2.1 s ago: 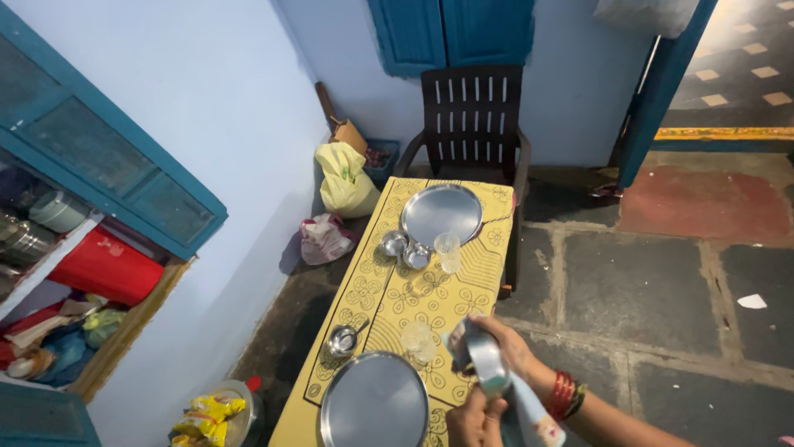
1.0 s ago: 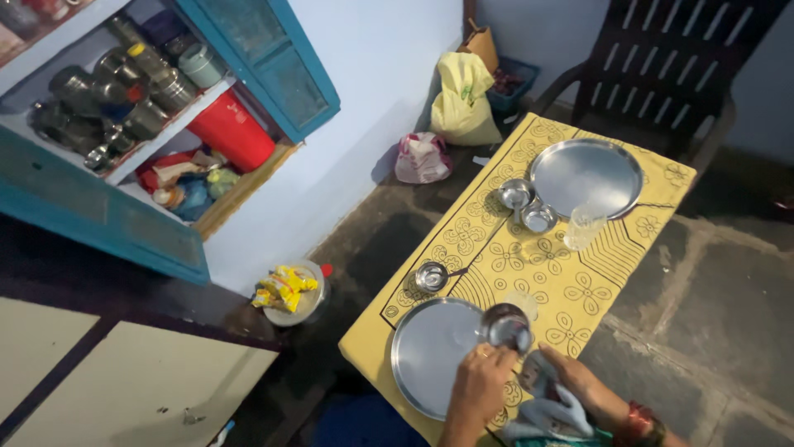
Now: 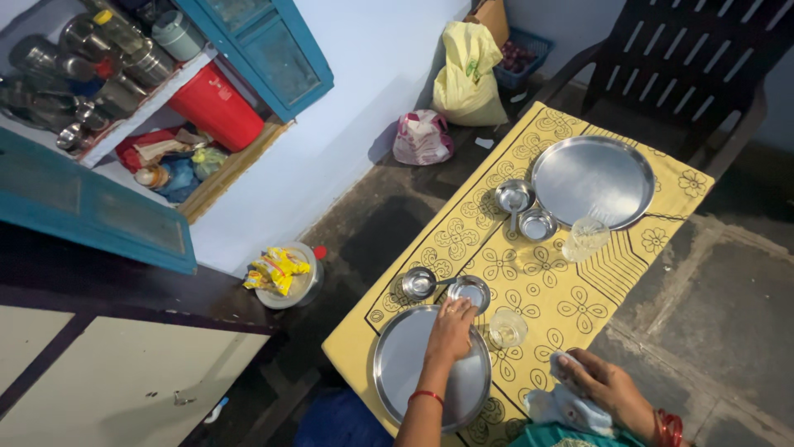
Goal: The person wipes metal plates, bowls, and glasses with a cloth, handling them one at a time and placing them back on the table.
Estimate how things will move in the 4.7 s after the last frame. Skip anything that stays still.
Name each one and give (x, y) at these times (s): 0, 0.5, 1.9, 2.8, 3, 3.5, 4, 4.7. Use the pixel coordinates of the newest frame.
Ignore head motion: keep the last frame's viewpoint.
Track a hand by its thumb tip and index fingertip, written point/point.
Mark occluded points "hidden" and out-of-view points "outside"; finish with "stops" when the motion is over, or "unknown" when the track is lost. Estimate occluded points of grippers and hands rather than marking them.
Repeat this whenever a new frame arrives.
light blue cloth: (568, 400) (574, 398) (521, 442) (529, 332) (615, 373) (619, 400) (566, 384) (547, 382)
large round steel plate: (431, 369) (431, 369) (402, 407) outside outside outside outside outside
left hand: (464, 328)/(473, 310) (428, 297)/(430, 298) (343, 415)/(358, 406) (458, 439)/(475, 432) outside/(472, 434) outside outside outside
right hand: (572, 365)/(564, 356) (579, 361)/(569, 352) (529, 413)/(514, 409) (536, 393)/(530, 357) (605, 436)/(613, 411) outside/(582, 391) (540, 436)/(531, 391) (546, 434)/(532, 380)

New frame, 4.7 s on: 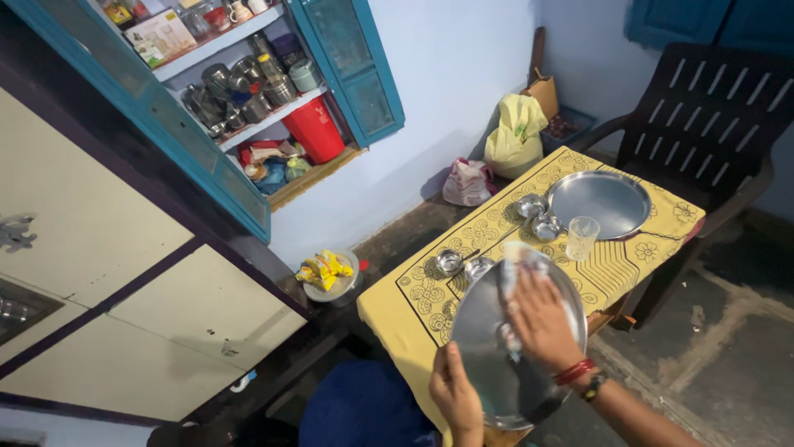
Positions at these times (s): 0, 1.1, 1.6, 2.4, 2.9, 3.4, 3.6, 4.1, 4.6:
light blue cloth: (516, 276) (510, 273) (502, 382) (501, 299) (505, 260) (544, 262) (502, 338) (555, 270) (545, 276)
large round steel plate: (517, 343) (502, 340) (477, 330) (494, 333) (518, 338) (511, 322) (503, 314) (507, 308) (520, 315)
left hand: (450, 348)/(462, 347) (438, 343)/(449, 346) (393, 336)/(423, 328) (414, 347)/(444, 333) (450, 345)/(478, 337) (449, 327)/(479, 320) (441, 319)/(471, 311) (436, 322)/(461, 303) (463, 335)/(488, 330)
right hand: (511, 312)/(507, 275) (494, 313)/(489, 288) (495, 399)/(482, 384) (506, 344)/(502, 322) (504, 294)/(506, 254) (545, 282)/(546, 248) (508, 365)/(494, 328) (557, 295)/(554, 263) (533, 311)/(531, 271)

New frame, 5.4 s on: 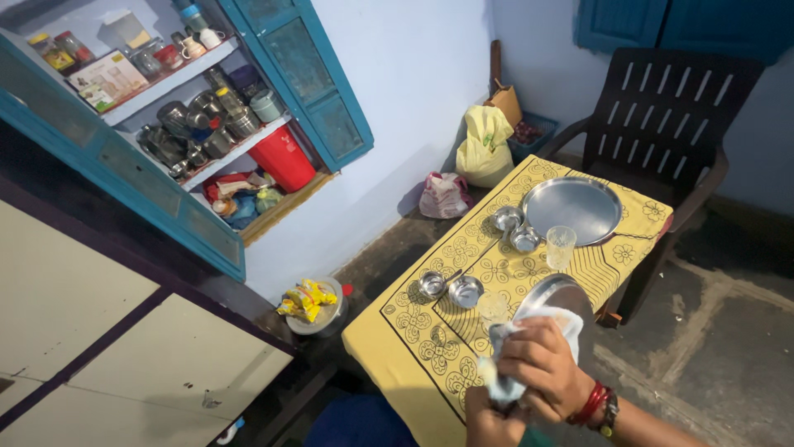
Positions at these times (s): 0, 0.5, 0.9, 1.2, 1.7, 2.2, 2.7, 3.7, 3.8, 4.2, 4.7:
light blue cloth: (527, 341) (576, 369) (574, 268) (568, 317) (591, 338) (601, 302) (575, 314) (536, 339) (554, 300) (528, 362) (566, 310)
large round steel plate: (548, 325) (537, 350) (541, 352) (535, 376) (569, 364) (549, 387) (550, 367) (551, 350) (538, 361) (505, 335) (517, 341)
left hand: (532, 394)/(526, 389) (520, 397)/(500, 425) (527, 394)/(514, 418) (535, 414)/(535, 412) (563, 423)/(538, 424) (549, 427)/(543, 410) (541, 418)/(526, 431) (485, 373)/(513, 395) (479, 376)/(496, 396) (445, 367)/(477, 357) (461, 381)/(492, 377)
right hand: (517, 390)/(506, 366) (598, 311)/(579, 320) (583, 280)/(574, 269) (507, 383)/(519, 369) (609, 295)/(592, 298) (551, 353)/(552, 342) (571, 269)/(577, 291) (507, 373)/(482, 334) (543, 307)/(527, 269) (515, 405)/(516, 363) (542, 338)/(543, 303)

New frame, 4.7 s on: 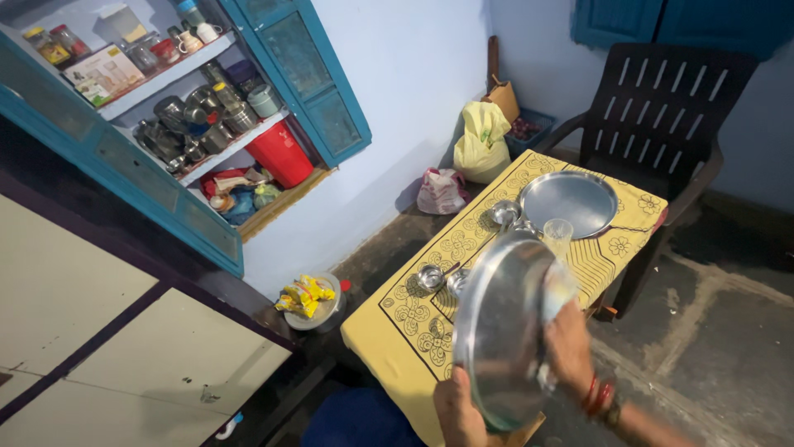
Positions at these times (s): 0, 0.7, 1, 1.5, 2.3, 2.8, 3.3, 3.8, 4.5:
light blue cloth: (556, 298) (564, 350) (610, 301) (603, 270) (499, 326) (467, 375) (487, 366) (457, 428) hidden
large round steel plate: (509, 330) (534, 315) (547, 330) (573, 373) (481, 360) (434, 369) (408, 390) (423, 365) (416, 350)
left hand: (455, 371)/(485, 366) (474, 375)/(487, 382) (432, 348)/(477, 334) (467, 346)/(497, 344) (410, 373)/(424, 365) (369, 394)/(388, 382) (349, 410)/(371, 402) (374, 377)/(388, 383) (375, 357)/(371, 355)
right hand: (533, 326)/(533, 292) (595, 296)/(578, 304) (645, 253)/(618, 275) (605, 220)/(593, 241) (445, 366)/(423, 337) (420, 439)/(395, 414) (452, 384)/(439, 351) (446, 405)/(437, 399) (552, 438)/outside

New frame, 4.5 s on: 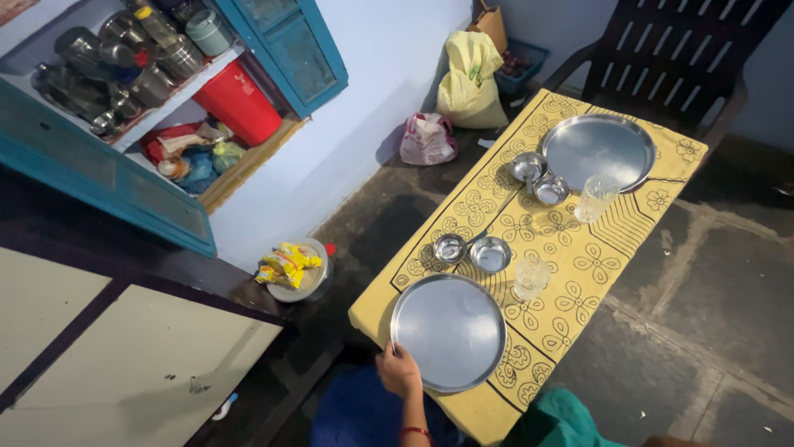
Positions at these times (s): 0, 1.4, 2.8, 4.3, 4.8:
light blue cloth: hidden (610, 316) (646, 374) (670, 297) (720, 294)
clear drinking glass: (530, 278) (607, 326) (521, 285) (542, 274) (542, 274)
clear drinking glass: (594, 199) (594, 199) (594, 199) (594, 199) (540, 231)
left hand: (397, 341)/(390, 338) (612, 296)/(603, 315) (544, 294)/(532, 297) (575, 243)/(575, 227) (565, 232)/(555, 237)
right hand: (603, 410)/(617, 423) (599, 356)/(620, 292) (628, 384)/(636, 363) (670, 302)/(664, 294) (726, 261)/(711, 262)

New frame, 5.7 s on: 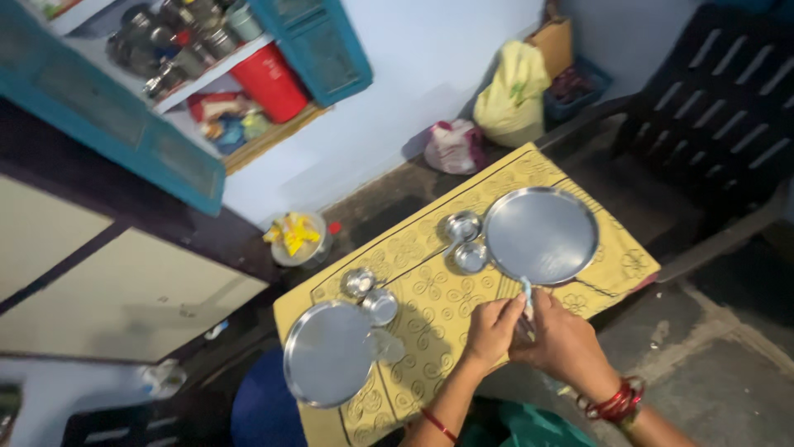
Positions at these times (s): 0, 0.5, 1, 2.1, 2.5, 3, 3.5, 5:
light blue cloth: (526, 298) (513, 368) (455, 360) (469, 409) (474, 382) (504, 384) (492, 372) (548, 398)
clear drinking glass: (524, 320) (489, 359) (420, 361) (439, 413) (452, 394) (491, 400) (470, 359) (533, 417)
left hand: (521, 297)/(525, 317) (474, 310)/(483, 332) (421, 324)/(436, 331) (437, 362)/(452, 382) (426, 345)/(443, 361) (469, 346)/(476, 338) (445, 338)/(481, 325) (548, 443)/(527, 354)
right hand: (504, 354)/(522, 301) (505, 365)/(486, 337) (444, 377)/(434, 334) (446, 428)/(437, 380) (486, 419)/(467, 344) (491, 389)/(474, 353) (486, 409)/(485, 364) outside/(532, 399)

